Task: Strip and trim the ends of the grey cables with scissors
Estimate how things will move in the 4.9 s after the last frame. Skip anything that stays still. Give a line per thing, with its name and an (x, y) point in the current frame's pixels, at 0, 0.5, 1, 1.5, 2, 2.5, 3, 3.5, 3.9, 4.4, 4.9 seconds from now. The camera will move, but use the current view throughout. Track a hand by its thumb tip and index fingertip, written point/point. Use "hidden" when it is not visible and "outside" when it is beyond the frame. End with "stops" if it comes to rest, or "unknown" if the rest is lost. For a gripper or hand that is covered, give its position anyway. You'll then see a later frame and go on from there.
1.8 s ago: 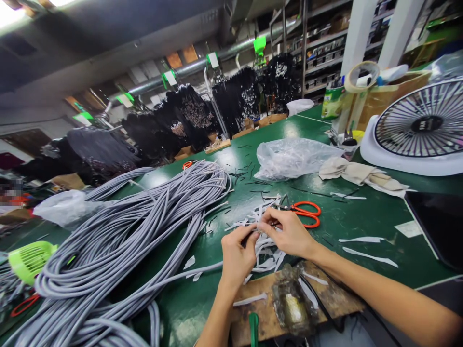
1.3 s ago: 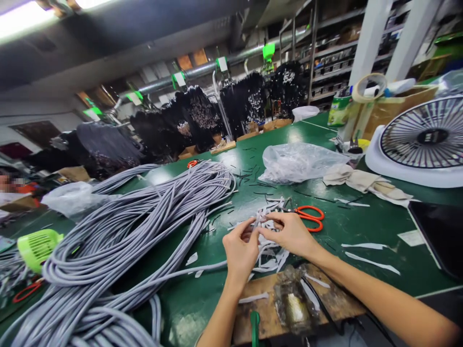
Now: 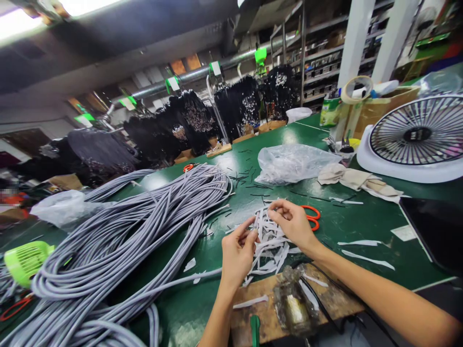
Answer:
grey cable: (207, 275) (212, 268) (199, 278) (206, 277) (210, 272) (212, 259) (213, 265) (210, 266) (217, 264) (213, 244) (205, 266)
left hand: (257, 230)/(255, 218) (265, 240)/(263, 220) (258, 235)/(248, 229) (254, 226)/(247, 215) (263, 232)/(269, 240) (264, 239)/(270, 244) (257, 231)/(263, 228) (253, 229)/(256, 218) (268, 238)/(273, 228) (265, 239)/(272, 234) (256, 231)/(260, 225)
right hand: (267, 213)/(266, 215) (265, 218)/(267, 223) (257, 235)/(256, 238) (260, 239)/(260, 249) (262, 221)/(265, 224) (262, 226)/(275, 238) (261, 230)/(272, 241) (262, 227)/(267, 239) (276, 209)/(274, 221) (269, 229)/(271, 236) (265, 220)/(261, 221)

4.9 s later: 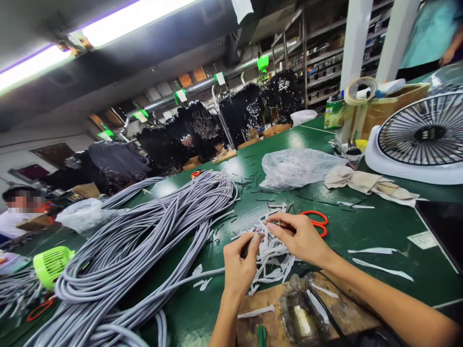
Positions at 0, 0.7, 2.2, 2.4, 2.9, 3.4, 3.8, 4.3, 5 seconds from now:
red-handled scissors: (312, 221) (312, 221) (312, 221) (312, 221) (312, 221) (312, 221) (319, 215) (286, 216) (271, 248)
grey cable: (209, 274) (212, 273) (210, 276) (213, 278) (212, 279) (207, 291) (207, 283) (203, 282) (213, 282)
left hand: (259, 238)/(264, 232) (260, 238)/(262, 227) (262, 242)/(267, 240) (260, 238)/(264, 234) (258, 240)/(258, 230) (248, 231)/(249, 228) (250, 231)/(250, 225) (250, 233)/(250, 227) (261, 244)/(267, 239)
right hand: (268, 227)/(265, 228) (266, 237)/(270, 251) (266, 230)/(272, 241) (263, 233)/(272, 245) (265, 233)/(273, 241) (257, 277)/(269, 283) (287, 234)/(291, 234) (296, 218)/(294, 214) (275, 248)/(275, 240)

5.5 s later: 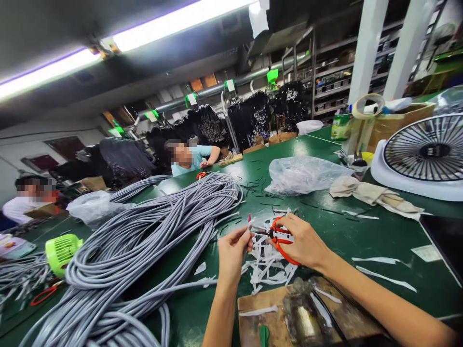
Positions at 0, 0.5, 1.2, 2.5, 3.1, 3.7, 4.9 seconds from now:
red-handled scissors: (275, 235) (276, 236) (283, 227) (286, 230) (278, 239) (278, 242) (278, 244)
grey cable: (203, 282) (207, 284) (222, 278) (219, 274) (206, 278) (210, 277) (209, 280)
left hand: (253, 232)/(253, 227) (260, 236)/(259, 231) (272, 240)/(269, 233) (269, 237)/(267, 238) (251, 234)/(251, 234) (254, 241)/(260, 248) (257, 245)/(261, 252)
right hand: (275, 237)/(275, 229) (280, 235)/(278, 232) (274, 230)/(277, 229) (272, 235)/(281, 233) (267, 249)/(280, 243) (273, 243)/(281, 246) (276, 245)/(284, 248)

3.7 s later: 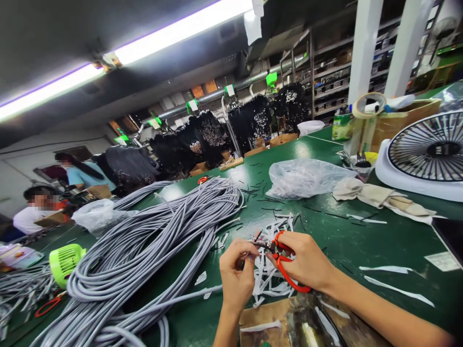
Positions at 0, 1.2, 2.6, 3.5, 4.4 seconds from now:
red-handled scissors: (279, 251) (279, 253) (290, 244) (279, 250) (279, 249)
grey cable: (206, 291) (206, 294) (210, 294) (199, 283) (199, 281)
left hand: (253, 251)/(259, 258) (256, 255)/(260, 262) (268, 249)/(268, 249) (254, 247)/(253, 240) (252, 248)/(253, 242)
right hand: (273, 252)/(282, 254) (277, 253)/(285, 257) (274, 245)/(279, 245) (274, 250)/(282, 253) (278, 252)/(285, 254)

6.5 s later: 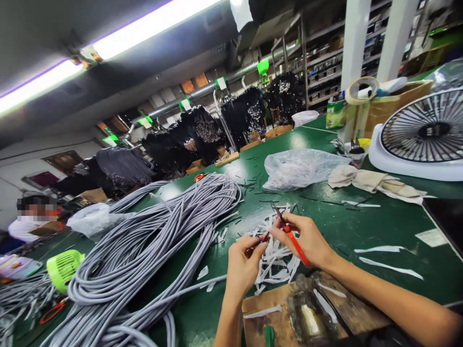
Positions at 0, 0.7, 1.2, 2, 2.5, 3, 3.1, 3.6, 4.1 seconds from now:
red-handled scissors: (287, 231) (294, 225) (275, 238) (277, 245) (285, 225) (289, 235) (296, 229) (317, 217) (317, 217)
grey cable: (211, 281) (214, 282) (200, 288) (207, 289) (190, 299) hidden hidden hidden hidden
grey cable: hidden hidden hidden hidden hidden hidden hidden (190, 271) (117, 258)
left hand: (267, 242)/(269, 244) (262, 238)/(261, 232) (246, 238)/(244, 240) (255, 243)/(251, 245) (247, 240)/(253, 242) unknown
right hand: (270, 232)/(277, 235) (268, 233)/(279, 230) (269, 243)/(281, 243) (282, 244)/(282, 248) (279, 221)/(287, 229) (283, 225)/(290, 230) (291, 222)/(296, 223) (299, 243)/(292, 244) (303, 233)/(293, 235)

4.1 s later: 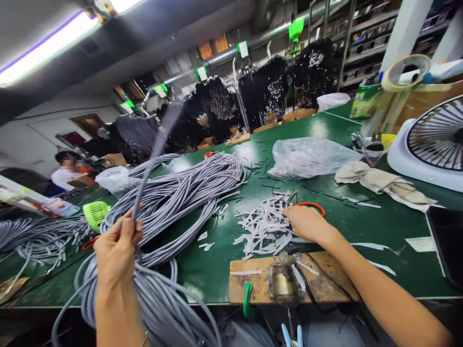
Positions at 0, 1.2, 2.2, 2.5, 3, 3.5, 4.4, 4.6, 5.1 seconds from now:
grey cable: (136, 210) (220, 249) (221, 253) (221, 254) (224, 254) (221, 253) (217, 253) (217, 249) (217, 263)
left hand: (139, 215)/(143, 207) (268, 210)/(275, 209) (265, 213)/(269, 203) (259, 209)/(261, 199) (266, 211)/(270, 205) (262, 211)/(263, 206) (262, 214)/(265, 207) (258, 208)/(261, 207) (259, 212)/(263, 208)
right hand: (295, 220)/(287, 220) (275, 205)/(271, 201) (271, 202)/(273, 197) (270, 206)/(270, 215) (266, 217)/(265, 227) (272, 207)/(271, 214) (268, 211)/(268, 221) (258, 229)/(259, 234) (269, 208)/(269, 213)

